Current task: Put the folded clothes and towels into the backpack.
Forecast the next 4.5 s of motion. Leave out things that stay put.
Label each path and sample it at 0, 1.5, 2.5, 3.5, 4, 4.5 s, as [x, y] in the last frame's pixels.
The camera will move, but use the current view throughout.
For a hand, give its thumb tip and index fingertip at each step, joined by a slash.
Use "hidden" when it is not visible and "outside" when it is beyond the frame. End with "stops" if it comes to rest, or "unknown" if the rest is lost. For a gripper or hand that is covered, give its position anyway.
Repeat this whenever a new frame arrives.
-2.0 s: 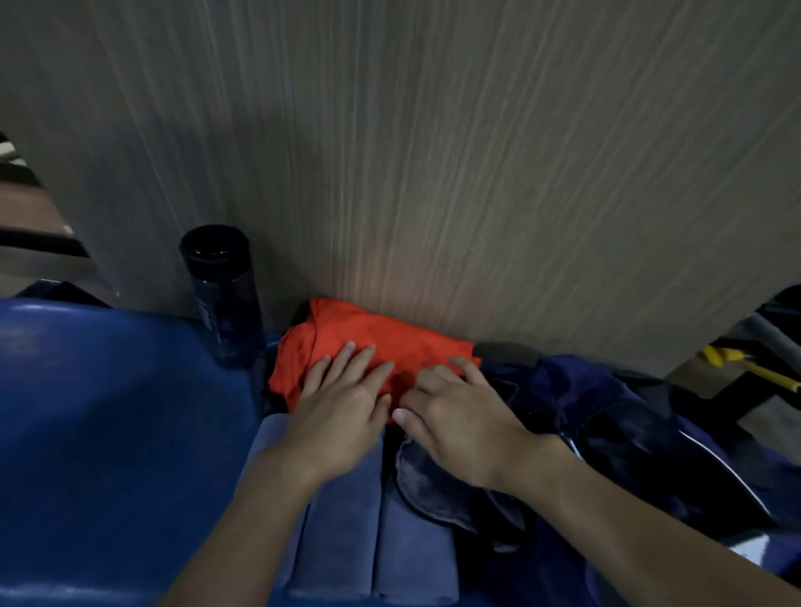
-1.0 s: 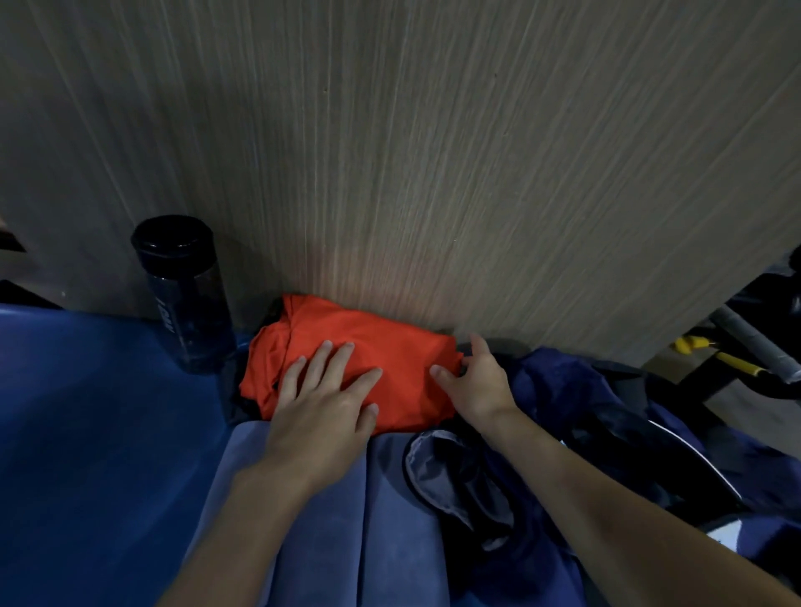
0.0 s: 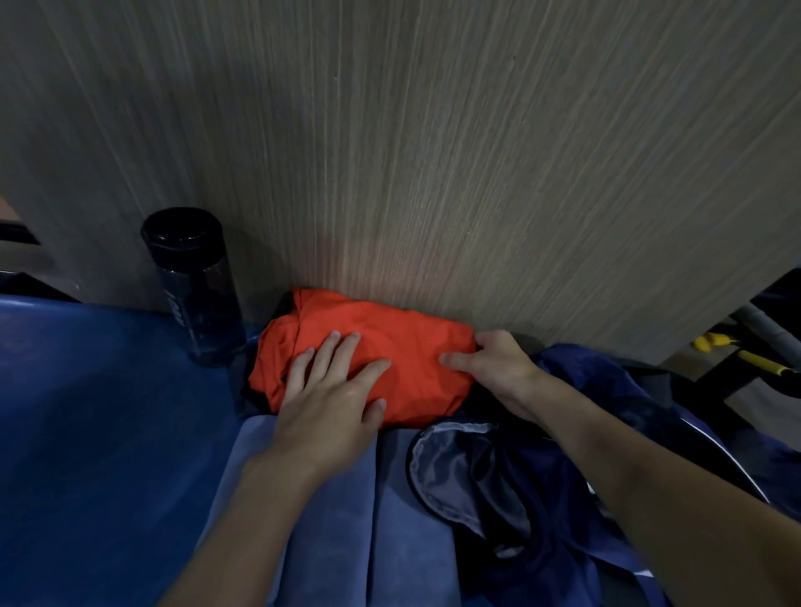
orange shirt: [365, 352] [333, 346] [337, 346] [358, 342] [538, 432] [718, 497]
left hand: [384, 389]/[389, 345] [377, 325]/[370, 306] [315, 338]/[306, 308] [355, 312]/[258, 262] [493, 378]/[484, 359] [718, 429]/[715, 386]
right hand: [436, 358]/[443, 344] [383, 271]/[356, 306] [352, 338]/[348, 297] [363, 280]/[370, 269] [600, 337]/[560, 300] [787, 415]/[764, 431]

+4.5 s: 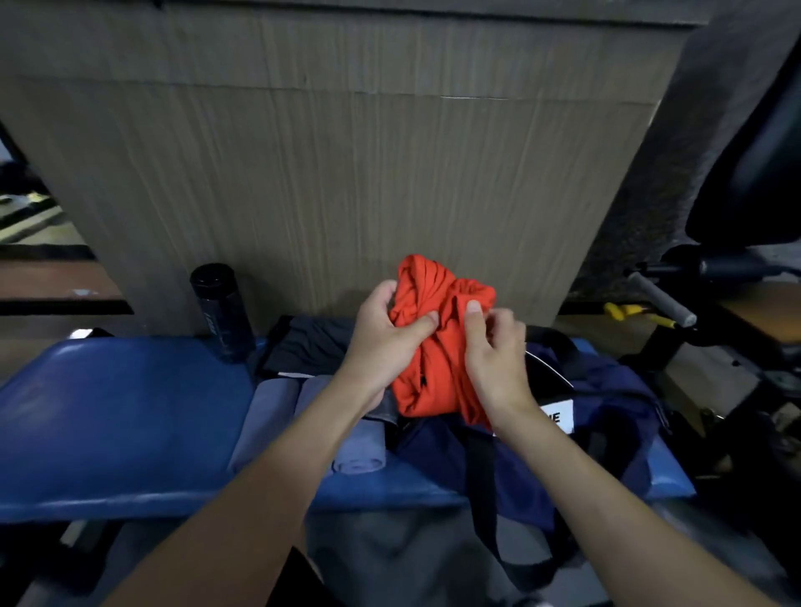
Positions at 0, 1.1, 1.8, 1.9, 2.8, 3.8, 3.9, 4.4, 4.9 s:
orange shirt: [442, 344] [456, 345] [446, 412] [451, 414] [499, 420] [569, 402] [575, 409] [569, 412] [531, 376]
navy duffel bag: [538, 426] [538, 426] [538, 426] [538, 426] [538, 426] [538, 426] [538, 426] [478, 453] [494, 444]
left hand: [432, 315]/[426, 298] [444, 333]/[442, 294] [444, 386]/[466, 347] [453, 387]/[464, 350] [470, 389]/[497, 368] [518, 356]/[520, 346] [514, 361]/[517, 353] [515, 342]/[522, 315] [538, 298]/[531, 287]
right hand: [460, 307]/[470, 319] [474, 322]/[463, 317] [450, 382]/[458, 264] [454, 378]/[459, 291] [508, 421]/[503, 343] [582, 364]/[614, 323] [592, 368]/[617, 328] [585, 374]/[590, 348] [554, 354]/[553, 339]

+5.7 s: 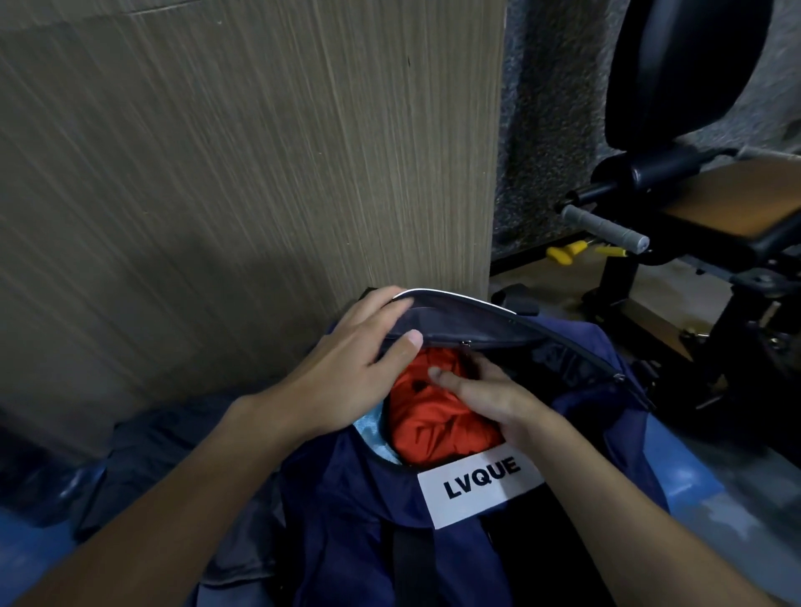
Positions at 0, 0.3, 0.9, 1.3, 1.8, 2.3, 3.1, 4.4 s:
orange shirt: [436, 411] [434, 408] [440, 400] [435, 394] [433, 403] [432, 395] [429, 401] [411, 412]
dark gray folded garment: [163, 451] [163, 451] [163, 451] [163, 451] [163, 451] [163, 451] [163, 451] [184, 449]
navy duffel bag: [469, 482] [471, 494] [469, 500] [466, 499] [474, 501] [473, 498] [482, 492] [272, 453]
left hand: [417, 332]/[414, 295] [416, 332]/[413, 296] [415, 341]/[410, 298] [422, 371]/[414, 304] [421, 369]/[416, 306] [421, 375]/[419, 309] [424, 367]/[421, 302] [151, 479]/[148, 433]
right hand: [421, 376]/[448, 353] [458, 416]/[464, 369] [421, 442]/[417, 386] [402, 462]/[403, 391] [407, 446]/[415, 385] [398, 413]/[402, 369] [405, 444]/[412, 382] [204, 418]/[218, 400]

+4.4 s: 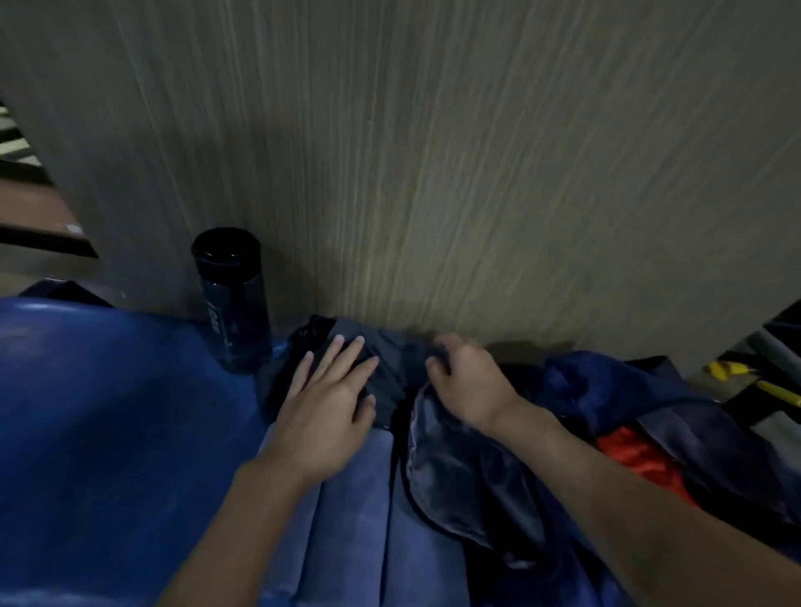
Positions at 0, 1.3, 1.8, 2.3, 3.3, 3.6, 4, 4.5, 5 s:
dark gray folded garment: [382, 372] [380, 366] [375, 362] [350, 361] [352, 363] [358, 351] [384, 347] [584, 440] outside
left hand: [373, 387]/[376, 344] [362, 399]/[366, 359] [348, 372]/[358, 349] [337, 356]/[308, 321] [327, 365]/[308, 326] [331, 331]/[320, 305] [353, 337]/[347, 298] [600, 399]/[525, 328] unknown
right hand: [428, 357]/[431, 345] [397, 345]/[420, 332] [376, 305]/[406, 313] [360, 335]/[368, 311] [340, 344]/[362, 327] [347, 328]/[377, 297] [381, 324]/[422, 262] [636, 413]/[650, 309] unknown

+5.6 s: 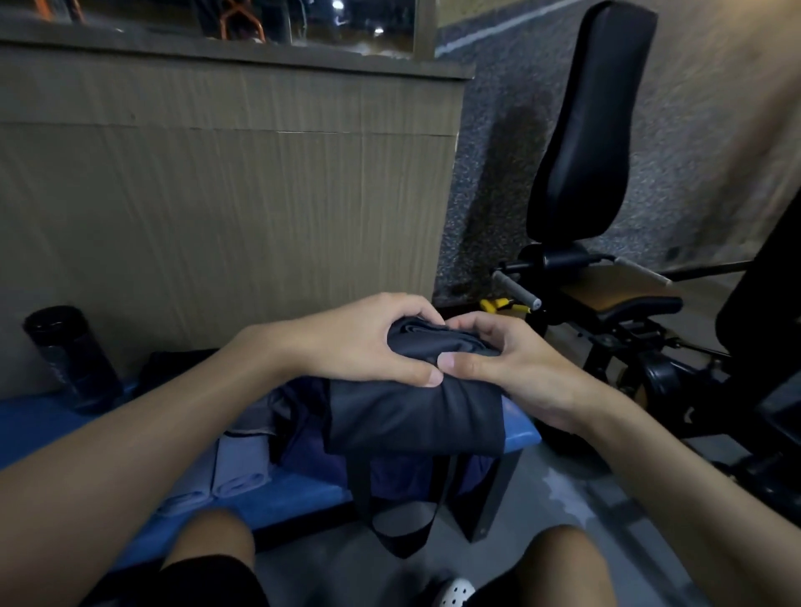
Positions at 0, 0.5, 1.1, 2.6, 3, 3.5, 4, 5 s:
dark gray folded garment: [423, 398] [437, 341] [391, 373] [407, 375] [431, 368] [438, 372] [440, 372] [447, 363]
navy duffel bag: [382, 457] [382, 457] [382, 457] [398, 435] [401, 417] [403, 412] [404, 410] [409, 407]
left hand: [443, 375]/[451, 331] [408, 313]/[391, 314] [390, 341]/[388, 324] [412, 358]/[410, 361] [436, 348]/[437, 363] [445, 365]/[434, 353] [449, 364]/[418, 344] [456, 375]/[446, 342]
right hand: [434, 365]/[436, 340] [474, 324]/[479, 323] [412, 364]/[432, 320] [459, 376]/[456, 347] [455, 399]/[468, 329] [443, 405]/[471, 322] [439, 398]/[473, 318] [443, 389]/[478, 317]

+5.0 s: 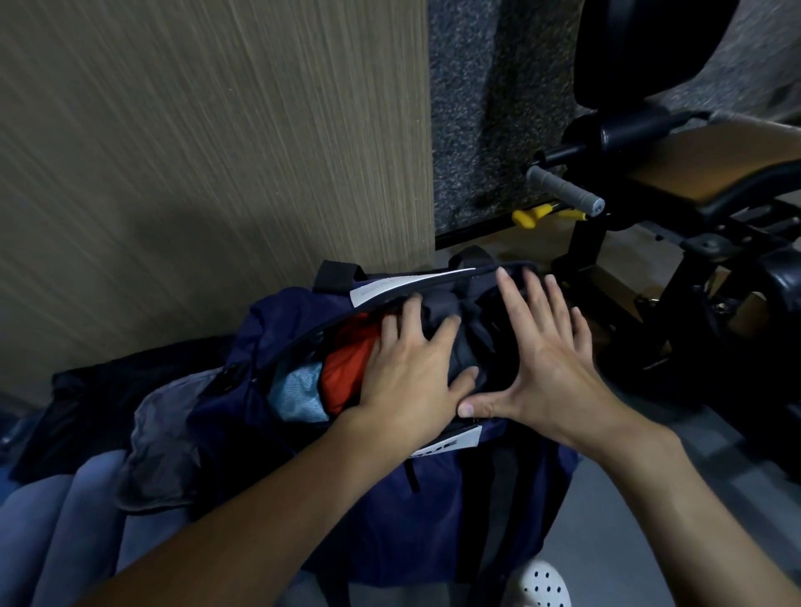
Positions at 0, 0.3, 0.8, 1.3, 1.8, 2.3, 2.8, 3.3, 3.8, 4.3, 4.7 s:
dark gray folded garment: [461, 344] [466, 342] [463, 344] [431, 381] [438, 383] [448, 385] [446, 357] [457, 363] [454, 365] [450, 366] [443, 365]
navy duffel bag: [394, 451] [395, 447] [396, 450] [391, 450] [384, 447] [384, 445] [382, 440] [387, 442] [390, 439] [392, 440] [394, 444]
left hand: [477, 364]/[456, 307] [476, 368]/[461, 321] [468, 357]/[459, 314] [411, 315]/[417, 288] [407, 289]/[417, 254] [405, 289]/[418, 248] [434, 276]/[434, 244] [450, 277]/[450, 235] [453, 297]/[450, 242] [452, 292]/[450, 240] [448, 305]/[450, 244]
right hand: [452, 414]/[506, 263] [449, 408]/[509, 261] [499, 322]/[486, 274] [468, 361]/[429, 313] [454, 366]/[389, 357] [479, 374]/[420, 361] [467, 375]/[465, 335] [447, 332]/[460, 339] [432, 337]/[477, 312] [438, 346]/[476, 303] [422, 383]/[431, 315]

